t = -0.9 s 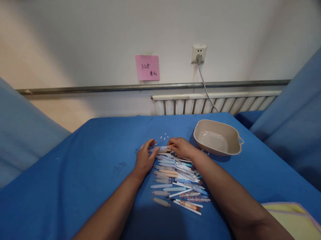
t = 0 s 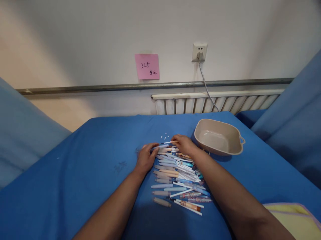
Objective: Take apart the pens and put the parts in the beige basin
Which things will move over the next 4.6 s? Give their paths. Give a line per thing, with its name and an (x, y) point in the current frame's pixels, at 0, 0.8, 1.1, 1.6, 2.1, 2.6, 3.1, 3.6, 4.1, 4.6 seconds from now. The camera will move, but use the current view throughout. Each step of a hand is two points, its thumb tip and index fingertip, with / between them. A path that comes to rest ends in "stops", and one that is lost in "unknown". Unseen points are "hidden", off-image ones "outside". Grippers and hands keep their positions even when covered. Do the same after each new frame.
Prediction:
pile of pen parts: (179, 175) (179, 175) (179, 175) (177, 169) (178, 161) (180, 157) (181, 168) stops
left hand: (158, 148)/(159, 144) (162, 151)/(166, 147) (161, 150)/(164, 145) (169, 177)/(169, 159) (177, 183)/(178, 167) (175, 171)/(175, 157) (169, 161)/(170, 153) (152, 139)/(161, 148) (139, 125)/(150, 146) (141, 126)/(152, 147)
right hand: (172, 143)/(171, 143) (182, 141)/(179, 140) (178, 142)/(176, 142) (181, 197)/(179, 165) (183, 190)/(178, 166) (182, 182)/(177, 161) (195, 148)/(189, 147) (265, 125)/(228, 148) (249, 114)/(224, 137) (255, 114)/(227, 137)

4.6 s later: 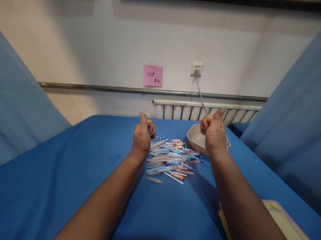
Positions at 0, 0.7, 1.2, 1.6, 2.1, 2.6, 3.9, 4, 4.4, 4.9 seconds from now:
grey pen barrel: (154, 180) (154, 180) (154, 180) (154, 180) (157, 180) (155, 169) (162, 173) (162, 173) (162, 174) (159, 182)
white pen refill: (174, 178) (174, 178) (174, 178) (167, 174) (169, 178) (176, 164) (175, 164) (175, 165) (176, 165) (169, 173)
left hand: (142, 113)/(148, 133) (151, 119)/(154, 136) (160, 168)/(155, 176) (155, 176)/(155, 178) (160, 184)/(160, 184) (162, 170)/(160, 172) (164, 173)/(165, 173) (164, 174)/(165, 173) (164, 174)/(165, 175) (166, 176)/(168, 181)
right hand: (224, 109)/(208, 129) (207, 116)/(195, 134) (176, 177)/(176, 179) (179, 181)/(175, 179) (182, 184)/(178, 184) (183, 160)/(183, 163) (187, 155)/(185, 161) (187, 155)/(185, 161) (187, 156)/(184, 161) (179, 167)/(178, 170)

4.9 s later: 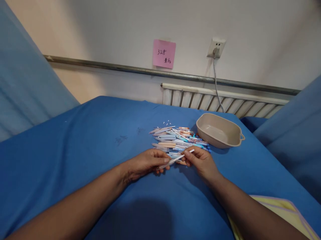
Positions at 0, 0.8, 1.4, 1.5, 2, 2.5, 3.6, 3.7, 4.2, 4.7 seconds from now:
grey pen barrel: (165, 165) (165, 165) (163, 168) (163, 168) (150, 188) (150, 191) (155, 164) (155, 164) (163, 163) (162, 157)
white pen refill: (181, 157) (174, 162) (173, 163) (173, 163) (170, 184) (170, 187) (168, 151) (168, 151) (174, 159) (172, 158)
orange patterned pen top: (183, 163) (183, 163) (183, 163) (183, 163) (183, 163) (183, 163) (182, 166) (181, 164) (183, 156) (182, 158)
left hand: (171, 161)/(172, 165) (172, 162)/(173, 167) (172, 161)/(171, 169) (173, 162)/(172, 169) (167, 190)/(169, 191) (167, 193)/(169, 194) (168, 155)/(167, 157) (168, 155)/(167, 158) (172, 162)/(171, 166) (171, 165)/(170, 160)
right hand: (185, 153)/(183, 156) (180, 158)/(179, 169) (179, 160)/(178, 170) (179, 160)/(177, 171) (170, 190)/(179, 197) (169, 195)/(178, 199) (181, 168)/(180, 167) (181, 165)/(181, 164) (184, 154)/(184, 158) (182, 160)/(182, 161)

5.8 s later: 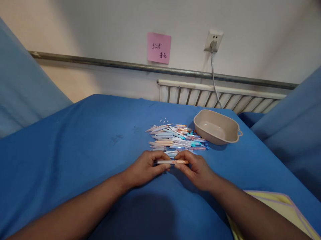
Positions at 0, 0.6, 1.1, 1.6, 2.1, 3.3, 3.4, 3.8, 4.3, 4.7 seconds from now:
grey pen barrel: (162, 162) (156, 152) (157, 149) (158, 153) (159, 153) (158, 150) (157, 151) (159, 153) (163, 157) (163, 159)
orange patterned pen top: (181, 162) (186, 154) (187, 174) stops
pink patterned pen top: hidden hidden hidden hidden (185, 153) (186, 149) (186, 149) (181, 152) (181, 156) (180, 160)
left hand: (170, 167)/(171, 168) (164, 155)/(163, 156) (164, 151)/(161, 152) (165, 158)/(166, 156) (164, 157)/(167, 155) (164, 153)/(165, 153) (164, 154)/(165, 153) (164, 157)/(165, 157) (169, 161)/(167, 161) (168, 163)/(169, 164)
right hand: (177, 165)/(176, 164) (187, 154)/(187, 157) (188, 160)/(188, 161) (186, 163)/(184, 159) (187, 161)/(186, 160) (191, 149)/(187, 149) (191, 150)/(186, 150) (188, 153)/(183, 153) (183, 161)/(180, 155) (181, 161)/(181, 162)

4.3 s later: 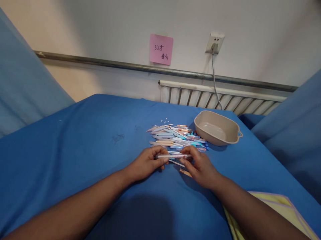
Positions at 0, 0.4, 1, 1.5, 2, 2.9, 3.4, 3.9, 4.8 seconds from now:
beige basin: (217, 128) (217, 128) (217, 128) (217, 128) (217, 128) (217, 128) (217, 128) (222, 125) (230, 127)
grey pen barrel: (164, 156) (164, 158) (164, 158) (164, 157) (163, 154) (186, 133) (204, 127) (212, 127) (223, 138)
pink patterned pen top: (182, 156) (181, 159) (182, 158) (182, 157) (184, 154) (197, 139) (213, 128) (220, 130) hidden
left hand: (170, 160)/(168, 160) (169, 162)/(169, 164) (170, 162)/(169, 163) (170, 160)/(169, 163) (169, 157)/(168, 160) (167, 153)/(166, 149) stops
right hand: (183, 160)/(181, 155) (181, 161)/(182, 161) (181, 162)/(181, 156) (182, 162)/(181, 155) (196, 145)/(189, 143) (201, 142)/(198, 140) (213, 129)/(214, 130) (218, 132)/(218, 129) (235, 145)/(231, 146)

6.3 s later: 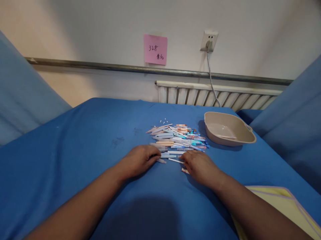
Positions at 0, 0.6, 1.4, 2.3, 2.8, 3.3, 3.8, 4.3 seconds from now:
orange patterned pen top: (186, 171) (186, 171) (186, 171) (186, 171) (186, 171) (186, 171) (189, 155) (187, 161)
grey pen barrel: (161, 161) (162, 161) (166, 157) (166, 171) (165, 185) (165, 183) (164, 161) (164, 165)
white pen refill: (177, 161) (184, 154) (191, 148) (185, 156) (176, 176) (178, 170) (175, 158) (175, 163)
left hand: (159, 158)/(161, 161) (162, 161)/(162, 161) (167, 158)/(167, 158) (172, 166)/(173, 168) (176, 183)/(176, 183) (174, 184)/(177, 180) (172, 165)/(174, 164) (173, 168)/(178, 167)
right hand: (185, 165)/(182, 162) (188, 152)/(186, 154) (197, 144)/(196, 150) (191, 148)/(188, 149) (179, 169)/(177, 178) (185, 166)/(187, 168) (189, 159)/(188, 160) (186, 161)/(184, 163)

